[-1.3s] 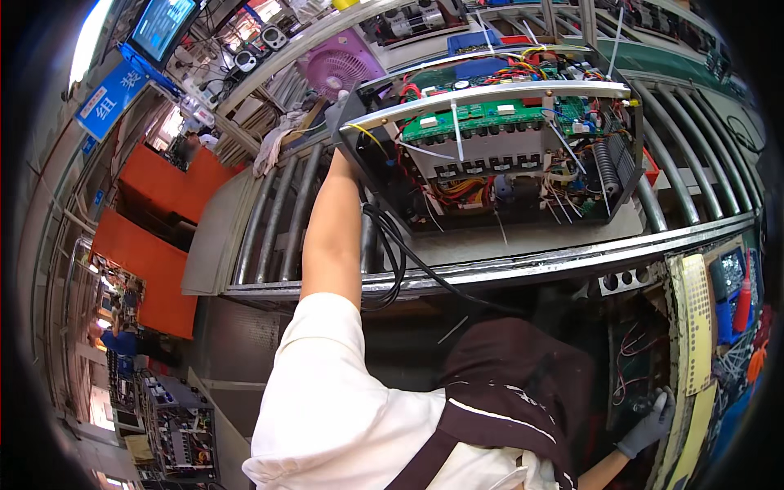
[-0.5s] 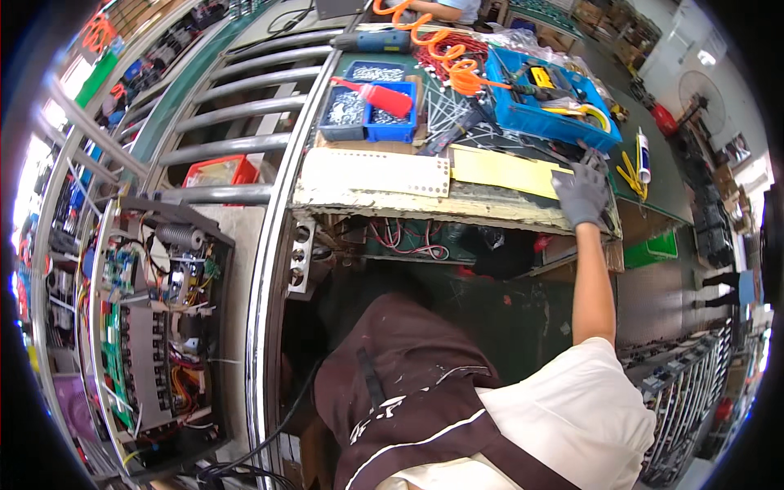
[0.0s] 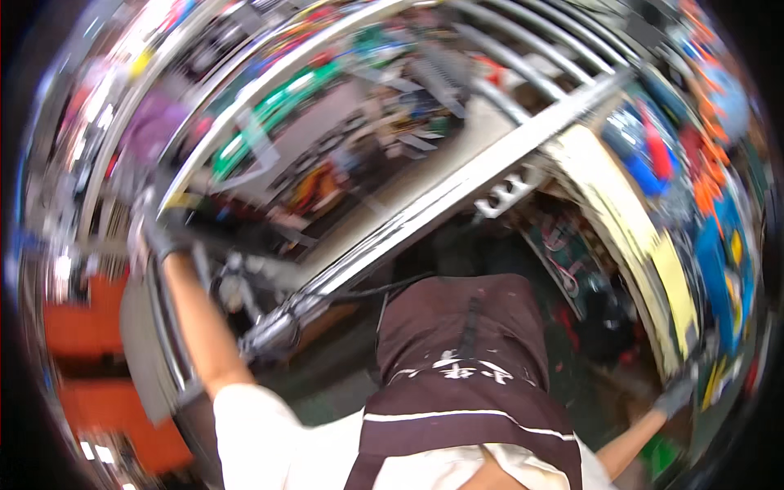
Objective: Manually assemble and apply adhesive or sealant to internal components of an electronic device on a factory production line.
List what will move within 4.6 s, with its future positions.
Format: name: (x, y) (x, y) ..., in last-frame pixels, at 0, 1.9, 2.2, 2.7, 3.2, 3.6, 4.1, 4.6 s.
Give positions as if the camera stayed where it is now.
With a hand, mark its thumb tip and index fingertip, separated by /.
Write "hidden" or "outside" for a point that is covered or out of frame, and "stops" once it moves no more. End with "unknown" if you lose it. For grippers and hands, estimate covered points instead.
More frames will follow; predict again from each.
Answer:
black-handled cutting pliers: (693, 365) (394, 162) (374, 162) (379, 162) (460, 149) (432, 133) (468, 143) (449, 130)
bunch of white zip-tie offcuts: hidden (399, 213) (389, 222) (382, 222) (419, 188) (407, 183) (427, 177) (429, 175)
left hand: (157, 199)/(160, 193) (375, 198)/(382, 200) (368, 200)/(368, 209) (367, 204)/(369, 208) (398, 165)/(412, 170) (398, 157)/(396, 165) (420, 155)/(420, 159) (412, 147)/(431, 139)
right hand: (699, 364)/(696, 354) (405, 167)/(389, 154) (388, 168)/(378, 158) (393, 172)/(386, 168) (472, 154)/(462, 129) (440, 142)/(426, 126) (478, 152)/(473, 124) (457, 139)/(451, 119)

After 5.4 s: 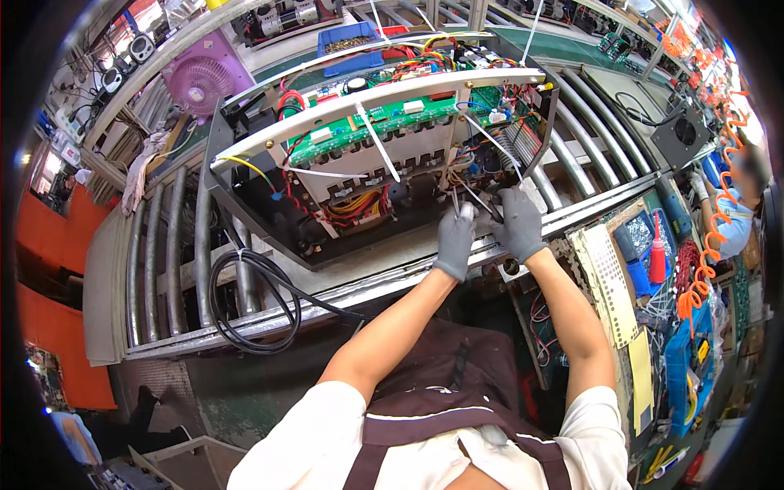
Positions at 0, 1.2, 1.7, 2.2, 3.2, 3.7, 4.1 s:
black-handled cutting pliers: (496, 209) (504, 211) (489, 248) (476, 246) (481, 247) (472, 243) (466, 240)
bunch of white zip-tie offcuts: (459, 206) (457, 227) (409, 220) (394, 226) (430, 232) (421, 220) hidden
left hand: (469, 202)/(474, 216) (462, 225)/(469, 235) (417, 214)/(409, 211) (406, 221)/(398, 222) (421, 234)/(415, 219) (423, 224)/(414, 210) (409, 225)/(404, 216)
right hand: (491, 220)/(500, 193) (503, 222)/(513, 204) (485, 261)/(498, 242) stops

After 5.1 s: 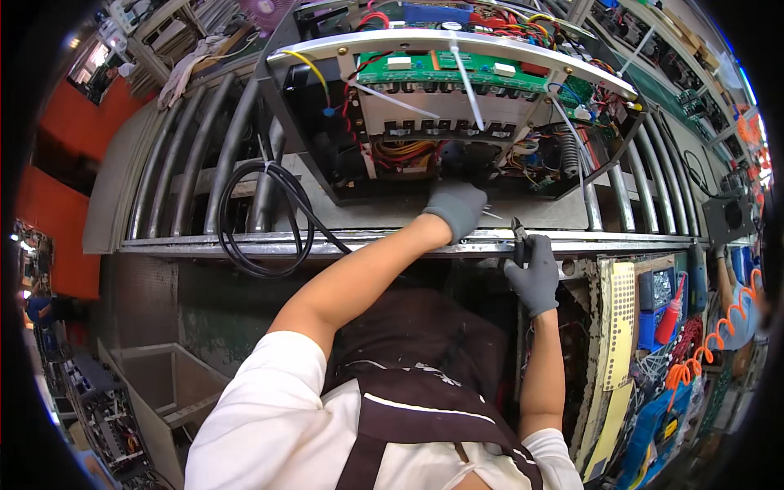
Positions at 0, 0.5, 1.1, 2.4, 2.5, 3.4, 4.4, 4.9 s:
black-handled cutting pliers: (519, 243) (520, 241) (523, 250) (511, 242) (512, 242) (577, 179) (586, 141) (571, 186)
bunch of white zip-tie offcuts: (488, 212) (483, 182) (426, 227) (460, 186) (464, 177) (516, 186) (540, 173) (523, 179)
left hand: (470, 208)/(469, 205) (475, 189)/(472, 182) (427, 225)/(430, 211) (452, 186)/(447, 179) (471, 194)/(464, 196) (533, 168)/(547, 176) (552, 143)/(563, 151) (545, 161)/(563, 177)
right hand: (511, 261)/(529, 243) (511, 260)/(529, 242) (514, 266)/(530, 248) (509, 261)/(522, 244) (510, 262)/(523, 245) (561, 194)/(592, 182) (569, 176)/(592, 159) (564, 193)/(587, 181)

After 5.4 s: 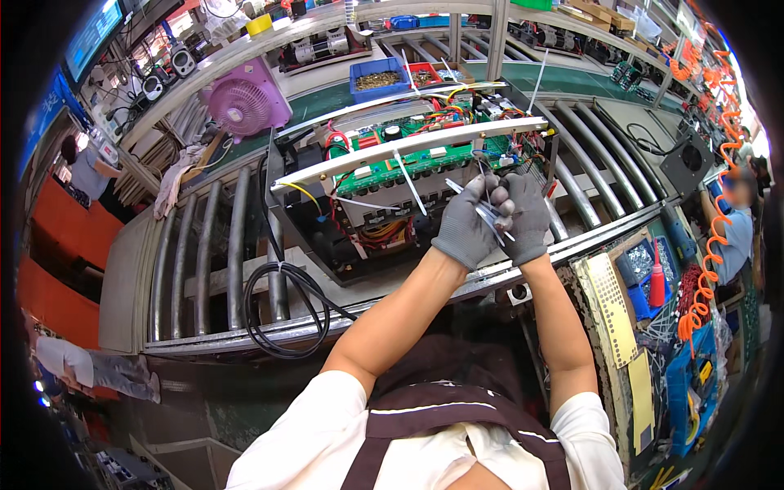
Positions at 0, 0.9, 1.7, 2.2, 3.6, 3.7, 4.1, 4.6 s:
black-handled cutting pliers: (505, 184) (492, 187) (446, 179) (428, 209) (377, 214) (385, 213) (572, 143) (559, 121)
bunch of white zip-tie offcuts: (481, 211) (466, 216) (414, 209) (411, 250) (352, 242) (355, 244) (446, 62) (544, 78)
left hand: (476, 175)/(491, 183) (467, 185)/(479, 190) (409, 173)/(429, 175) (414, 233)/(423, 249) (343, 198)/(350, 219) (346, 199)/(355, 222) (457, 64)/(468, 84) (553, 88)/(543, 98)
right hand: (496, 202)/(507, 185) (489, 204)/(498, 190) (445, 194)/(449, 172) (421, 214)/(434, 193) (376, 230)/(385, 208) (380, 235)/(394, 209) (562, 163)/(568, 130) (572, 141)/(570, 119)

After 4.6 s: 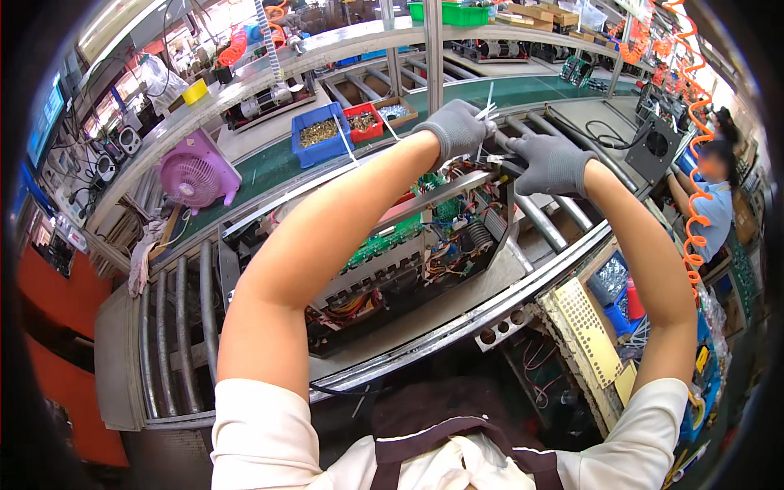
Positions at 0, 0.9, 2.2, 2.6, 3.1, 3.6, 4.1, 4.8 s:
black-handled cutting pliers: (507, 163) (528, 196) (506, 381) (483, 403) (475, 414) (482, 380) (525, 333) (526, 157)
bunch of white zip-tie offcuts: (485, 116) (332, 267) hidden hidden hidden hidden hidden hidden
left hand: (497, 127)/(487, 139) (294, 224)/(328, 264) (212, 353)/(216, 361) (192, 334)/(203, 337) (158, 321)/(164, 319) (123, 247)/(127, 244) (106, 234)/(111, 235) (332, 158)/(331, 163)
right hand: (523, 186)/(520, 156) (534, 218)/(530, 191) (500, 386)/(495, 370) (483, 395)/(473, 386) (478, 417)/(460, 401) (483, 400)/(468, 368) (531, 333)/(505, 325) (533, 177)/(506, 140)

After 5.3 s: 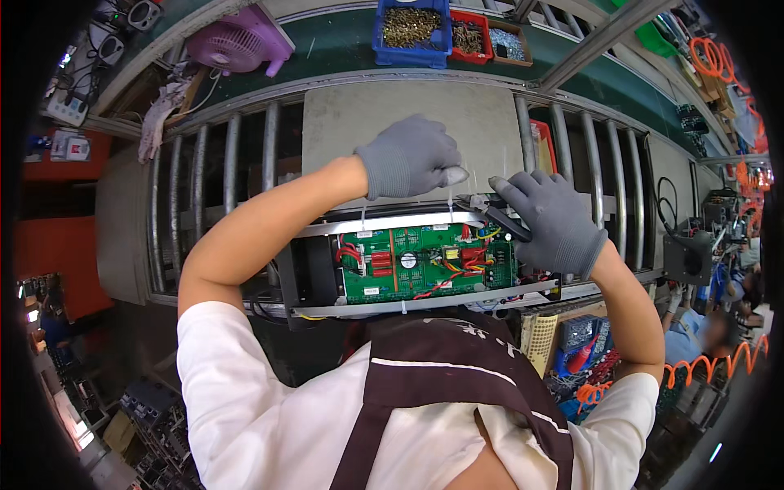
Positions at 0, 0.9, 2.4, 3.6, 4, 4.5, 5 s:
black-handled cutting pliers: (502, 218) (555, 201) (520, 195) (504, 196) (490, 200) (489, 202) (473, 202)
left hand: (460, 175)/(442, 170) (506, 182)/(496, 192) (469, 209)/(471, 200) (463, 188)/(469, 190) (455, 206)/(454, 210) (459, 208)/(454, 211) (448, 197)/(444, 200)
right hand: (527, 237)/(505, 185) (581, 224)/(554, 182) (538, 203)/(511, 188) (520, 199)/(509, 193) (511, 204)/(491, 193) (508, 206)/(488, 196) (493, 206)/(478, 196)

